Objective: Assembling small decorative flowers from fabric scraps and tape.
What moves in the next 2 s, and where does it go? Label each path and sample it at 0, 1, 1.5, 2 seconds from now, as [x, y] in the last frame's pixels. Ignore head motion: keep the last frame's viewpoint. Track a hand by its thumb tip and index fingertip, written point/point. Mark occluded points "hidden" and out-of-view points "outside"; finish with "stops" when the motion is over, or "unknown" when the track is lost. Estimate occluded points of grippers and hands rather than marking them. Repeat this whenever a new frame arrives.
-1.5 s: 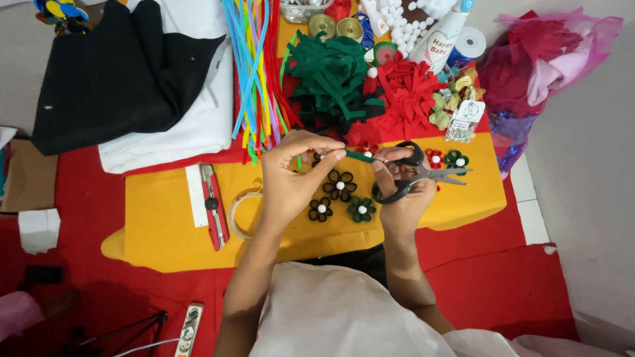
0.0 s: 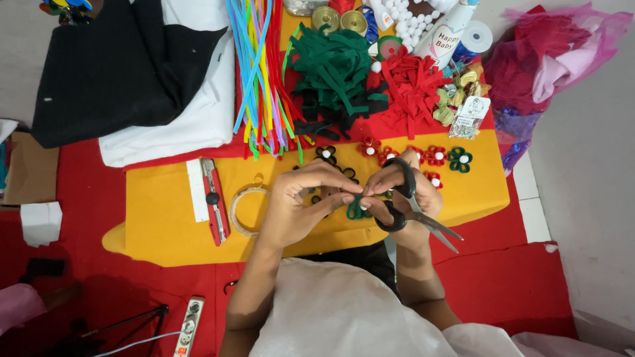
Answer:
black-handled scissors: [415, 209] [413, 208] [411, 210] [446, 188]
green fabric strip: [360, 195] [349, 187] [348, 186] hidden
left hand: [355, 197]/[359, 189] [352, 191]/[351, 187] [338, 183]/[339, 181] [292, 167]/[295, 166]
right hand: [355, 197]/[376, 189] [351, 193]/[369, 186] [356, 187]/[375, 183] [402, 167]/[414, 173]

